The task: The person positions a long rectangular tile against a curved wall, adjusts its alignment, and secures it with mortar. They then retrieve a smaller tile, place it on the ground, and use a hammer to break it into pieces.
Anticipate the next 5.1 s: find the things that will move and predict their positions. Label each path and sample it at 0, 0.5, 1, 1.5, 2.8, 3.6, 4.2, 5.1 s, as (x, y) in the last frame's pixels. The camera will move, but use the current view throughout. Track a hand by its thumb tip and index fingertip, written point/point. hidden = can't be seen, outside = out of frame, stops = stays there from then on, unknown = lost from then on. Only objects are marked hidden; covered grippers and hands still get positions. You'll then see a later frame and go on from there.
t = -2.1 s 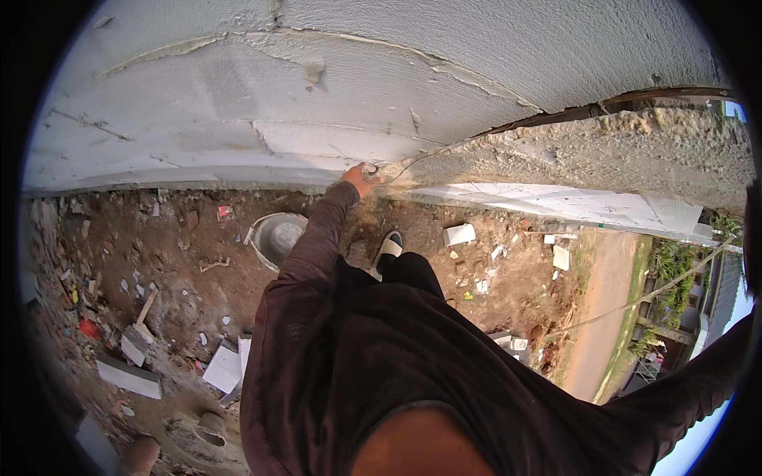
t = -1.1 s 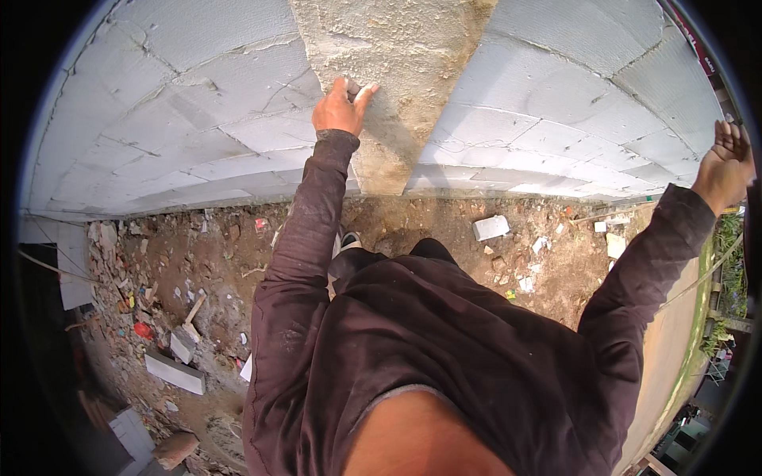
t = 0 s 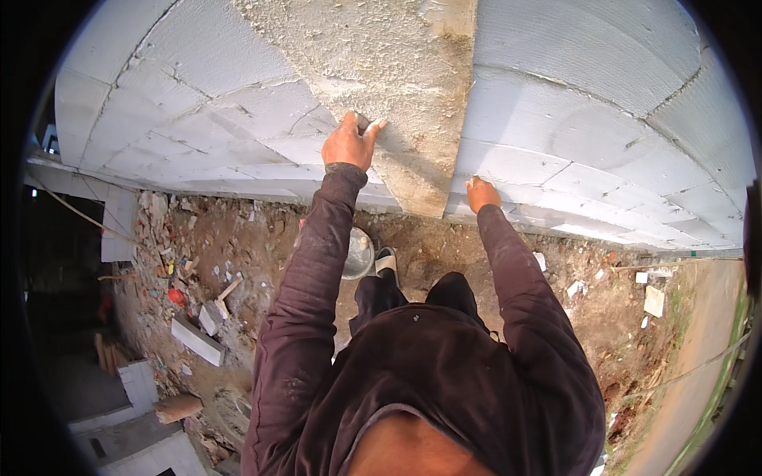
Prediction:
long cement-crusted formwork board: (399, 101) (389, 114) (426, 118) (416, 110) hidden (413, 164) (396, 169) (400, 170)
thin tie wire: hidden hidden hidden hidden (459, 219) (437, 223) (379, 206) (381, 204)
left hand: (380, 126)/(360, 130) (337, 159)/(326, 158) (338, 164)/(337, 161) (396, 184)/(403, 172) unknown
right hand: (465, 184)/(472, 185) (416, 170)/(434, 177) (393, 159)/(411, 169) (411, 168)/(422, 176) (465, 223)/(471, 228) (436, 225)/(442, 227) (379, 202)/(392, 201) (384, 201)/(394, 201)

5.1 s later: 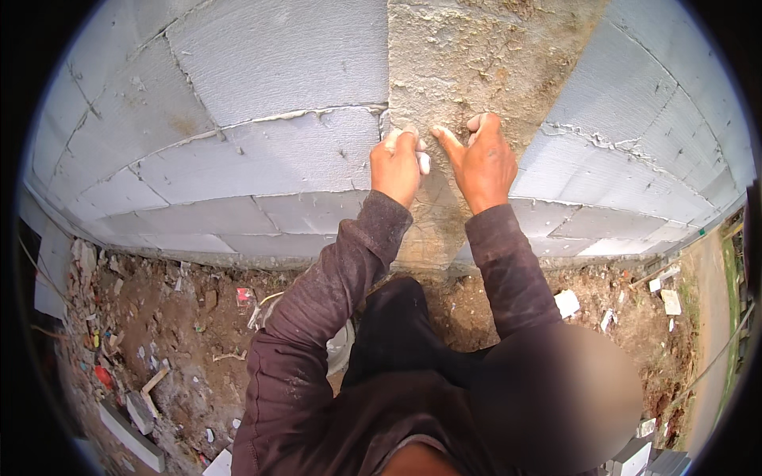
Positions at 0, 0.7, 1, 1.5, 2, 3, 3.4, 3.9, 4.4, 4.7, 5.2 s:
thin tie wire: (446, 133) (470, 132) (471, 129) (433, 139) (435, 141) (434, 140) (436, 124) hidden hidden hidden hidden
left hand: (412, 132)/(421, 149) (458, 132)/(480, 153) (471, 135)/(467, 156) (458, 157)/(455, 156) (437, 159)/(438, 151) (448, 113)/(424, 118) (422, 137)/(399, 144) unknown
right hand: (448, 131)/(476, 133) (484, 131)/(482, 138) (478, 121)/(476, 132) (444, 141)/(439, 133) (441, 136)/(444, 137) (408, 146)/(417, 151) (454, 132)/(461, 119) unknown

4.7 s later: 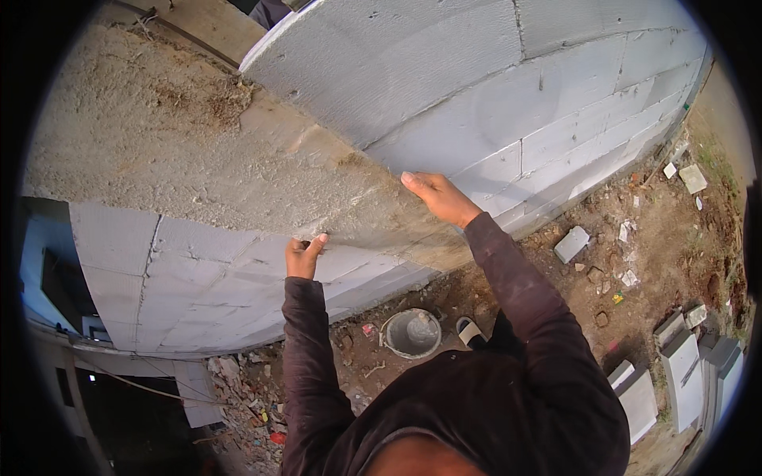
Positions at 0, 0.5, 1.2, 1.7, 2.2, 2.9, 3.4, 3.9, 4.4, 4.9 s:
long cement-crusted formwork board: (321, 190) (338, 195) (323, 218) (321, 217) (321, 208) (324, 196) (283, 189) (285, 143) (278, 140) (285, 165)
thin tie wire: hidden hidden (383, 159) (382, 162) (366, 208) (339, 221) (391, 168) (410, 124) (409, 121) (407, 137)
left hand: (323, 236)/(320, 237) (328, 211)/(319, 215) (317, 213)/(318, 213) (312, 234)/(311, 238) (277, 261)/(277, 260) (261, 267)/(241, 264) (361, 141)/(353, 142) (387, 102)/(383, 74) (382, 101)/(388, 74) (391, 131)/(384, 96)
right hand: (406, 181)/(402, 181) (423, 161)/(410, 140) (397, 151)/(393, 166) (401, 151)/(400, 150) (348, 223)/(367, 204) (326, 233)/(354, 227) (393, 172)/(416, 174) (423, 126)/(445, 132) (423, 122)/(444, 127) (419, 134)/(437, 140)

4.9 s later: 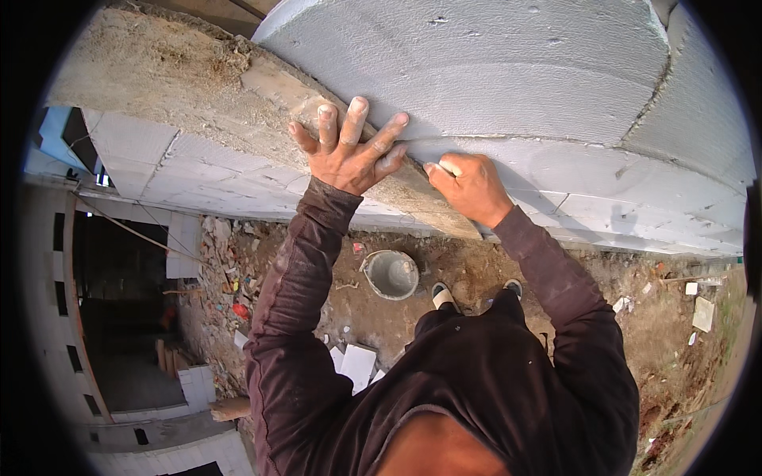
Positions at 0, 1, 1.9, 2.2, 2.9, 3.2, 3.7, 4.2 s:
long cement-crusted formwork board: (292, 131) (325, 164) (325, 153) stops
thin tie wire: (419, 165) (298, 217) (271, 207) (277, 207) (286, 197) (283, 206) (263, 213) (262, 199)
left hand: (406, 149)/(405, 118) (255, 211)/(246, 207) (255, 207)/(257, 216) (261, 205)/(272, 209) (270, 192)/(292, 198) (274, 202)/(289, 213) (247, 212)/(249, 220) (235, 198)/(253, 202)
right hand: (431, 170)/(452, 181) (284, 214)/(304, 211) (275, 204)/(293, 205) (282, 208)/(296, 207) (286, 200)/(295, 196) (281, 215)/(294, 215) (276, 225)/(290, 226) (278, 206)/(292, 218)

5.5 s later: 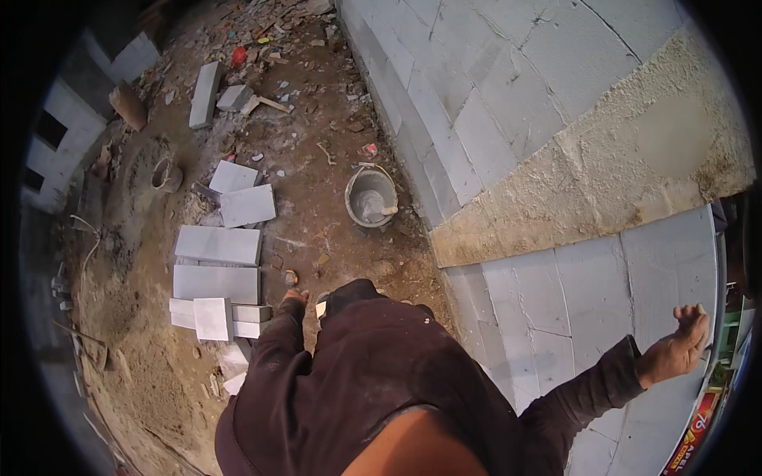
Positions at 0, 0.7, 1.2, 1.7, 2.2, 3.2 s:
hammer with dark metal handle: (722, 269) (722, 269) (714, 274) (560, 278) (343, 266) (257, 471)
left hand: (308, 293)/(300, 297) (239, 307)/(238, 311) (338, 313)/(332, 311) (286, 384)/(283, 389) (274, 414)/(279, 416) outside
right hand: (702, 323)/(700, 307) (732, 295)/(731, 299) (723, 324)/(730, 313) (576, 474)/(598, 446) (288, 335)/(295, 325) outside

